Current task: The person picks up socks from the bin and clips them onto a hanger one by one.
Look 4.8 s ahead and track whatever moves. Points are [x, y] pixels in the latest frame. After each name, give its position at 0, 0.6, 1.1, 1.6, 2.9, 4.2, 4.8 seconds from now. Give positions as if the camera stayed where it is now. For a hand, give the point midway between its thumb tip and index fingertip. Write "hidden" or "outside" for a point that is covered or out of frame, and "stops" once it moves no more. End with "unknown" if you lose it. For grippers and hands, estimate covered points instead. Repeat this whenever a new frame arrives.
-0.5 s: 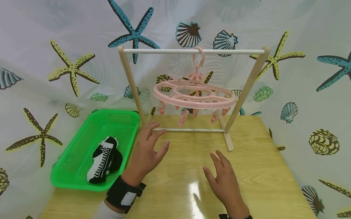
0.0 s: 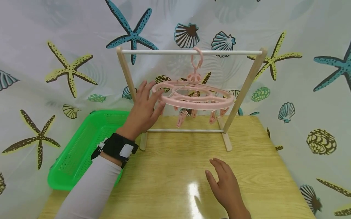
black and white checkered sock: [101, 146] [101, 146] [101, 146] [101, 146] [101, 146] [101, 146] [104, 155]
left hand: [165, 98] [171, 113] [173, 116] [174, 119] [175, 120] [103, 142] [106, 147]
right hand: [207, 163] [207, 162] [208, 153] [201, 132] [193, 128] [196, 130] [197, 131]

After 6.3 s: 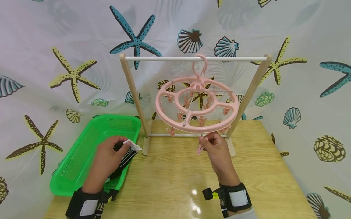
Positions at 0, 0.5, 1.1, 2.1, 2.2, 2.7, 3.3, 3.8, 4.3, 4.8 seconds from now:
black and white checkered sock: [126, 155] [175, 164] [191, 164] [191, 160] [192, 160] [192, 161] [190, 164] [182, 152] stops
left hand: [133, 141] [176, 149] [192, 149] [191, 146] [190, 146] [184, 142] [191, 129] [188, 129] [187, 128] [185, 130]
right hand: [202, 138] [200, 138] [198, 138] [195, 139] [195, 139] [194, 140] [192, 139] [189, 140] [192, 139] [220, 141]

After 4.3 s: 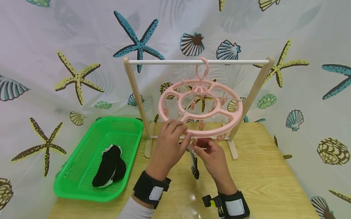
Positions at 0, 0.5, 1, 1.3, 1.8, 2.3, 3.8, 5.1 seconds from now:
left hand: [190, 130] [187, 132] [185, 132] [185, 132] [184, 133] [183, 132] [179, 128] [129, 140]
right hand: [195, 142] [222, 143] [219, 130] [213, 133] [214, 141] [217, 141] [210, 144] [210, 144]

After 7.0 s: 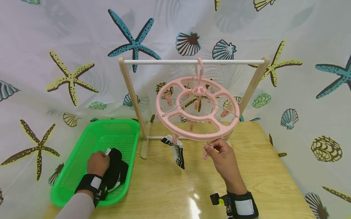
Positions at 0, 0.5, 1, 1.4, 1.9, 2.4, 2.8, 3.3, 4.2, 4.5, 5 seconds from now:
white sock: [108, 151] [115, 148] [140, 148] [166, 163] [149, 154] [119, 145] [107, 147] [120, 157] [192, 172] [197, 171] [197, 172]
black sock: [113, 168] [115, 166] [139, 160] [162, 178] [147, 169] [126, 160] [108, 165] [101, 177] stops
left hand: [110, 155] [114, 148] [138, 145] [163, 154] [145, 147] [113, 140] [104, 142] [116, 143] [189, 164] [196, 160] [198, 157]

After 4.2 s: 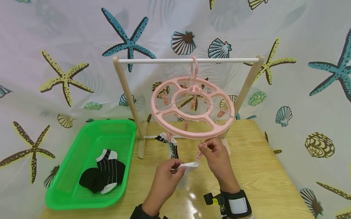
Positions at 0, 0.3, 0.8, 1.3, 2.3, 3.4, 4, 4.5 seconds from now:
white sock: [187, 172] [191, 171] [192, 171] [192, 170] [189, 170] [175, 152] stops
left hand: [185, 162] [192, 158] [194, 156] [195, 154] [195, 137] [186, 135] [181, 135] [179, 134]
right hand: [200, 144] [201, 144] [201, 144] [199, 145] [195, 146] [206, 146] [215, 135] [211, 140]

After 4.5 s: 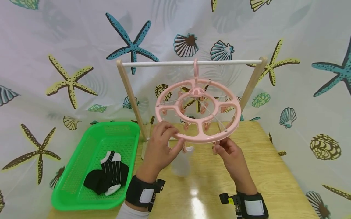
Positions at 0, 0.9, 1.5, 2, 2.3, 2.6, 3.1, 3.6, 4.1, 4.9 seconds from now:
black pinstriped sock with white toe: [114, 173] [114, 173] [114, 173] [114, 173] [114, 173] [114, 173] [120, 175] [121, 172] [118, 172] [125, 162]
left hand: [182, 135] [178, 133] [171, 139] [140, 148] [128, 163] [123, 171] [122, 175] [117, 168] [122, 159] [126, 145]

